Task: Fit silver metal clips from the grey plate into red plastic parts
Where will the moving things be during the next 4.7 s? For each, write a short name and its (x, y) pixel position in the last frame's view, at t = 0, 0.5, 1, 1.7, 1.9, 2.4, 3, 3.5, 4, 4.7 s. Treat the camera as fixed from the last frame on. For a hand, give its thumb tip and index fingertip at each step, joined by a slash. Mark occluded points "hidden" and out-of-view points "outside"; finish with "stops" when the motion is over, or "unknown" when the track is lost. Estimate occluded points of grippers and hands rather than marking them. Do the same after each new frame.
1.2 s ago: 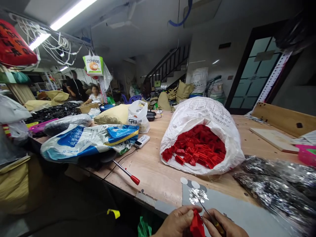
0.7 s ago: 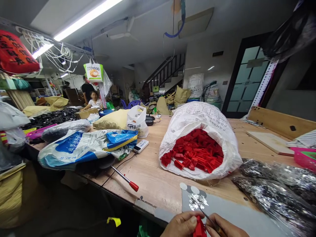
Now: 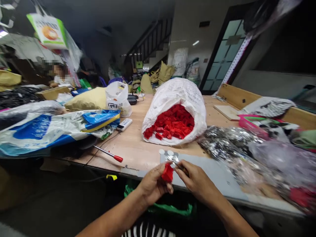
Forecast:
red plastic part: (167, 173) (168, 175) (171, 181) (173, 185) (173, 189) (179, 178) (175, 180) (172, 180) (172, 185) (160, 175)
small yellow-handled screwdriver: (181, 167) (179, 169) (180, 173) (183, 174) (185, 179) (194, 178) (188, 176) (186, 177) (185, 182) (181, 169)
left hand: (165, 165)/(173, 163) (166, 168)/(172, 166) (170, 172)/(175, 175) (172, 175)/(178, 171) (174, 178)/(179, 174) (182, 189)/(181, 172) (179, 187)/(180, 177) (177, 185)/(177, 175) (176, 192)/(176, 182) (164, 181)/(161, 171)
right hand: (176, 168)/(179, 174) (177, 171)/(179, 174) (179, 175)/(179, 179) (177, 179)/(181, 180) (177, 183)/(181, 183) (185, 176)/(186, 179) (180, 179)/(180, 174) (178, 179)/(178, 176) (178, 185)/(175, 179) (178, 172)/(177, 171)

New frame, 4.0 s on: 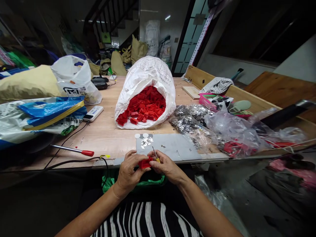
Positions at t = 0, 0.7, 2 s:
red plastic part: (146, 163) (136, 157) (138, 152)
small yellow-handled screwdriver: (157, 157) (155, 146) (150, 148)
left hand: (149, 168)/(149, 160) (139, 161)/(137, 153) (139, 153)/(138, 142)
right hand: (150, 162)/(149, 156) (152, 149)/(151, 149) (146, 150)/(146, 153)

